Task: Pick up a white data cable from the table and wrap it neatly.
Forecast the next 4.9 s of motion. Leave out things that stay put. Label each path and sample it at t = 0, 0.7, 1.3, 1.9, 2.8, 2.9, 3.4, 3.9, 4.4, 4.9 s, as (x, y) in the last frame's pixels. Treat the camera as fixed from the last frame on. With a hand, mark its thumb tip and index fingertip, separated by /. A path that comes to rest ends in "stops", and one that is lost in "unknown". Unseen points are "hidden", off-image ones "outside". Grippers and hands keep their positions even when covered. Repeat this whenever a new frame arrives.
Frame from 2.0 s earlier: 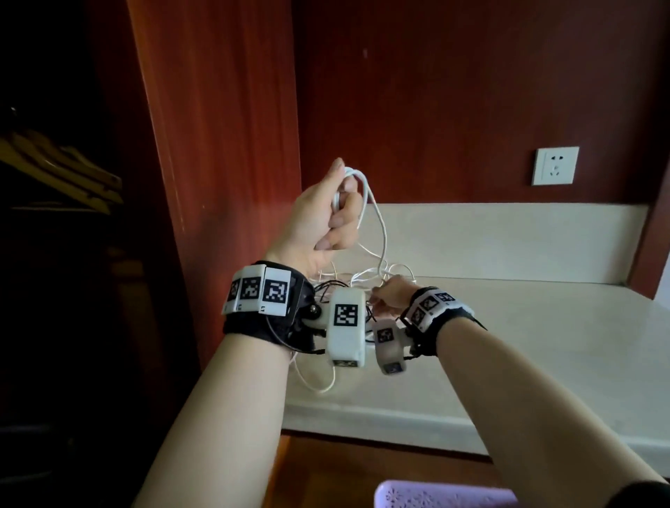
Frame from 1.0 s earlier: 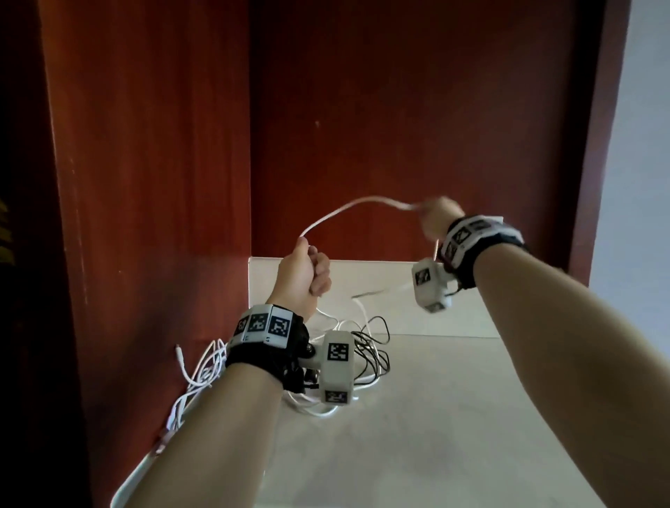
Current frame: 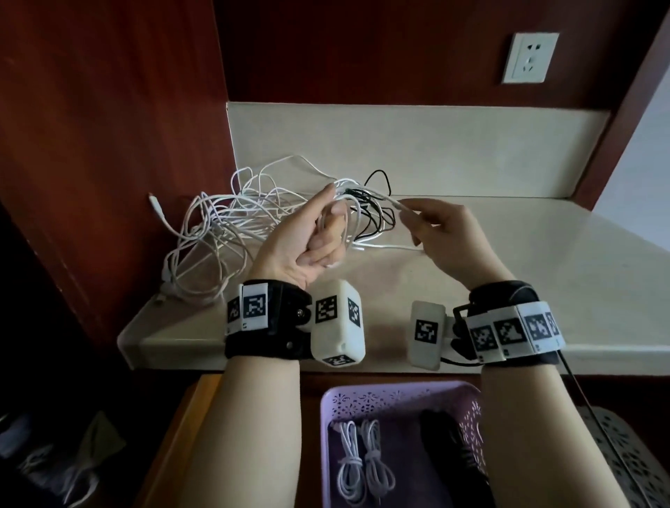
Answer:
white data cable: (349, 204) (271, 206) (375, 235) (333, 190) (302, 203) (307, 200) (379, 225) (355, 203) (318, 182) (305, 195)
left hand: (335, 186)/(338, 213) (231, 161)/(280, 146) (366, 213)/(369, 250) (301, 158)/(316, 192) (281, 161)/(305, 173) (312, 171)/(320, 187) (385, 211)/(374, 260) (348, 189)/(351, 217) (294, 158)/(304, 179) (268, 179)/(276, 195)
right hand: (402, 209)/(392, 203) (360, 294)/(350, 296) (414, 173)/(427, 187) (360, 232)/(357, 222) (356, 248)/(341, 249) (355, 249)/(342, 248) (389, 204)/(397, 197) (375, 211)/(365, 191) (362, 241)/(351, 237) (450, 197)/(455, 205)

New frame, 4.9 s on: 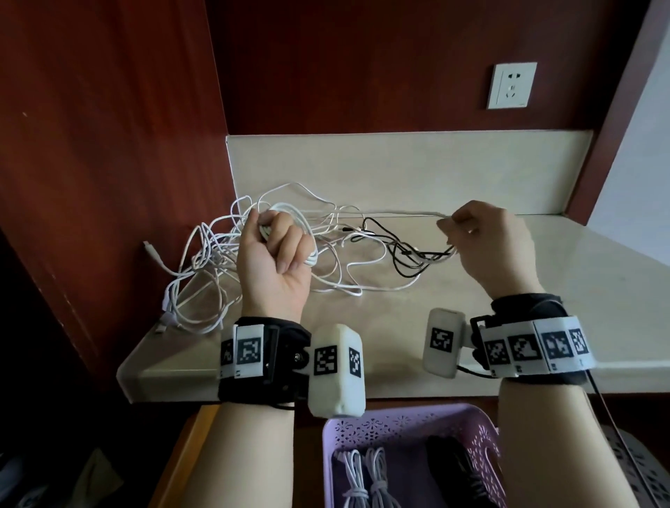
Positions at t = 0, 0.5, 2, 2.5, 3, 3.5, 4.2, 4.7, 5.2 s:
white data cable: (301, 223) (296, 219) (185, 37) (197, 68) (323, 110) (352, 180) (341, 250) (322, 231) (260, 236)
left hand: (265, 209)/(272, 225) (274, 201)/(288, 220) (150, 25)/(161, 33) (166, 52)/(181, 64) (297, 102)/(304, 114) (328, 163)/(329, 178) (341, 246)/(319, 273) (302, 211)/(299, 239) (214, 192)/(229, 214)
right hand: (442, 220)/(447, 227) (450, 204)/(447, 228) (389, 198)/(396, 207) (431, 102)/(411, 98) (439, 165)/(440, 152) (361, 152)/(354, 152) (397, 208)/(412, 217) (379, 220)/(374, 216) (325, 297)/(294, 265)

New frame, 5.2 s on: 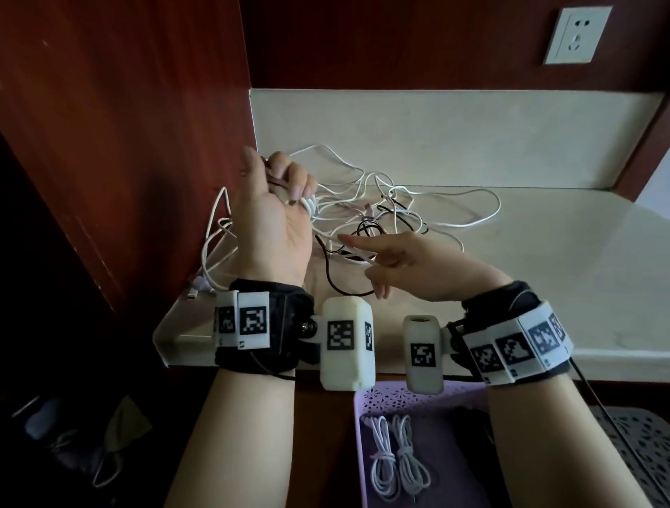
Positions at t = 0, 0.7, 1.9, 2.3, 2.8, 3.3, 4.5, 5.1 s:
white data cable: (301, 200) (375, 225) (267, 188) (324, 183) (411, 244) (391, 237) (396, 216) (336, 175)
left hand: (253, 148)/(272, 173) (379, 189)/(377, 229) (223, 141)/(248, 168) (350, 186)/(339, 198) (432, 251)/(412, 286) (422, 267)/(429, 269) (392, 177)/(427, 202) (297, 140)/(323, 138)
right hand: (366, 268)/(335, 233) (383, 204)/(435, 200) (382, 236)/(393, 242) (389, 194)/(391, 189) (438, 149)/(459, 173) (410, 205)/(401, 256) (414, 180)/(420, 217) (462, 197)/(448, 200)

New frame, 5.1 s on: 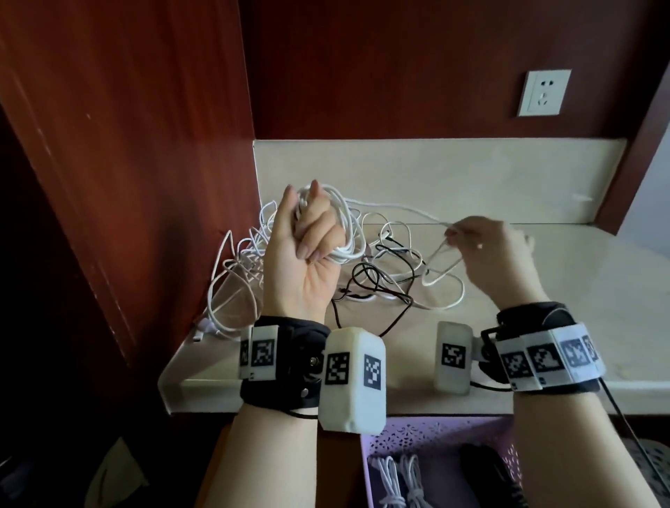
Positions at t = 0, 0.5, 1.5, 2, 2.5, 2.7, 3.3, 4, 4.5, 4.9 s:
white data cable: (339, 220) (324, 242) (382, 242) (337, 203) (294, 75) (351, 168) (341, 177) (393, 248) (392, 263) (323, 213)
left hand: (304, 191)/(329, 190) (280, 205)/(287, 216) (401, 241)/(380, 264) (375, 214)/(347, 214) (335, 63)/(311, 84) (373, 170)/(353, 181) (356, 179)/(345, 182) (420, 261)/(400, 271) (391, 240)/(419, 288) (285, 183)/(305, 193)
right hand: (456, 237)/(443, 239) (464, 241)/(433, 228) (403, 260)/(426, 254) (414, 261)/(405, 252) (532, 177)/(530, 186) (608, 68)/(594, 50) (475, 199)/(476, 188) (408, 241)/(396, 232) (397, 227)/(397, 244) (382, 250)/(388, 267)

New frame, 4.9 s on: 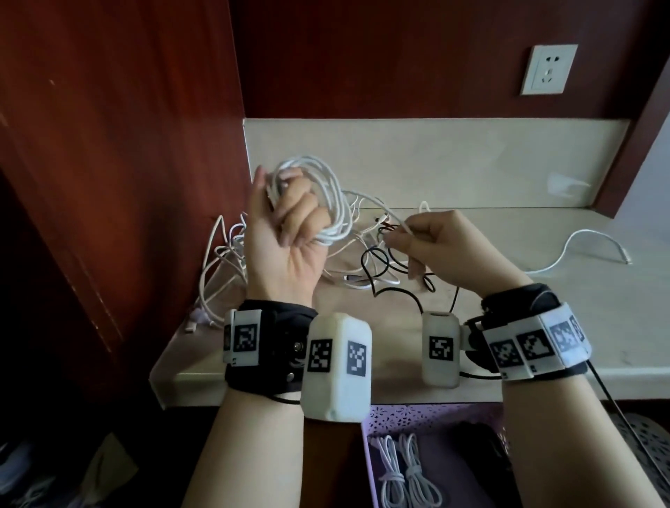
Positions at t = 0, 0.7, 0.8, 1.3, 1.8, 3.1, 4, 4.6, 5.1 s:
white data cable: (322, 197) (307, 207) (332, 217) (386, 241) (336, 197) (330, 206) (284, 68) (307, 143) (345, 159)
left hand: (281, 163)/(305, 174) (340, 201)/(329, 240) (368, 219)/(345, 249) (389, 206)/(403, 259) (292, 152)/(316, 176) (365, 215)/(346, 246) (341, 64)/(318, 100) (336, 147)/(329, 163) (346, 143)/(346, 149)
right hand: (385, 236)/(391, 254) (383, 273)/(379, 271) (389, 246)/(383, 242) (409, 202)/(430, 207) (402, 218)/(391, 220) (426, 227)/(412, 219) outside (544, 165)/(543, 157) (445, 166)/(429, 168)

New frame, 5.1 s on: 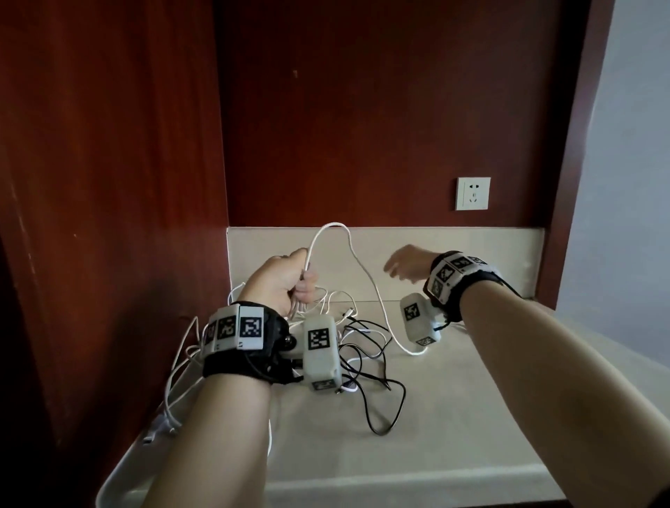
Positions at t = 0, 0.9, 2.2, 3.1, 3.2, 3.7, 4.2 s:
white data cable: (306, 270) (314, 287) (366, 326) (366, 327) (368, 328) (339, 317) (342, 326)
left hand: (307, 257)/(306, 264) (308, 254)/(316, 276) (353, 304)/(375, 323) (397, 308)/(385, 335) (397, 322)/(387, 331) (329, 259)/(338, 302) (361, 276)/(344, 323)
right hand: (395, 270)/(384, 270) (331, 291)/(310, 276) (377, 322)/(370, 331) (378, 322)/(371, 332) (373, 322)/(369, 333) (396, 296)/(389, 300) (353, 334)/(358, 324)

